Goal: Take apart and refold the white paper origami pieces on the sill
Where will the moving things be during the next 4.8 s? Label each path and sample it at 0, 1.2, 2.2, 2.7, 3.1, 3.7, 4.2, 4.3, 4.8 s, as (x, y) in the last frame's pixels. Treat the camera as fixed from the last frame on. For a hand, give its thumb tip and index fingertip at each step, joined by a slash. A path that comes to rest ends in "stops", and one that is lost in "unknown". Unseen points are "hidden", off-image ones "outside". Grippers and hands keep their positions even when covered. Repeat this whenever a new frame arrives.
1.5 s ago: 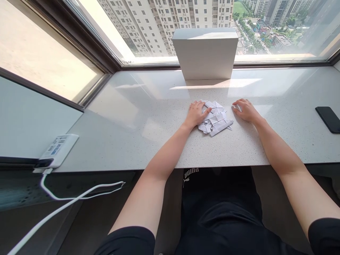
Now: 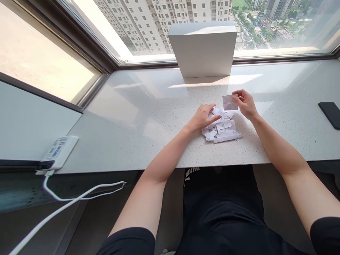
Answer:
square folded white origami piece: (230, 103) (211, 102) (214, 105) (206, 100) stops
second square folded white origami piece: (225, 128) (224, 121) (215, 105) hidden hidden hidden hidden hidden hidden
pointed white paper airplane: hidden hidden hidden hidden hidden (231, 107) (237, 101) (237, 102) (227, 111)
left hand: (221, 115)/(217, 105) (211, 102)/(210, 104) (211, 99)/(212, 107) (204, 98)/(203, 103) stops
right hand: (229, 98)/(230, 96) (225, 117)/(225, 115) (221, 111)/(219, 114) (218, 124)/(215, 115) (214, 133)/(207, 127) (229, 95)/(227, 95) (236, 88)/(232, 88) (235, 89)/(230, 90) (227, 102)/(226, 101)

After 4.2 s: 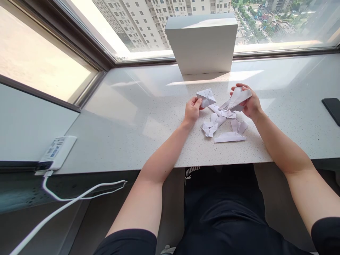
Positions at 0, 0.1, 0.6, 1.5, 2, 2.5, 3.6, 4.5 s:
square folded white origami piece: (206, 98) (205, 98) (206, 98) (206, 98) (206, 98) (207, 98) (213, 102) (213, 100)
pointed white paper airplane: (237, 98) (237, 99) (226, 108) (233, 106) (242, 110) (235, 117) hidden hidden
small folded white origami piece: (227, 114) (227, 114) (227, 114) (227, 114) (227, 114) (227, 114) (218, 106) (215, 106)
left hand: (203, 96)/(203, 100) (204, 96)/(202, 100) (204, 96)/(203, 100) (204, 96)/(202, 101) (204, 96)/(203, 100) (204, 96)/(203, 101) (213, 98)/(211, 104) (214, 98)/(211, 104)
right hand: (236, 84)/(232, 85) (235, 85)/(230, 86) (227, 100)/(226, 98) (239, 101)/(237, 98) (245, 103)/(244, 104) (233, 109)/(230, 107) (224, 106)/(223, 110) (221, 110)/(222, 113)

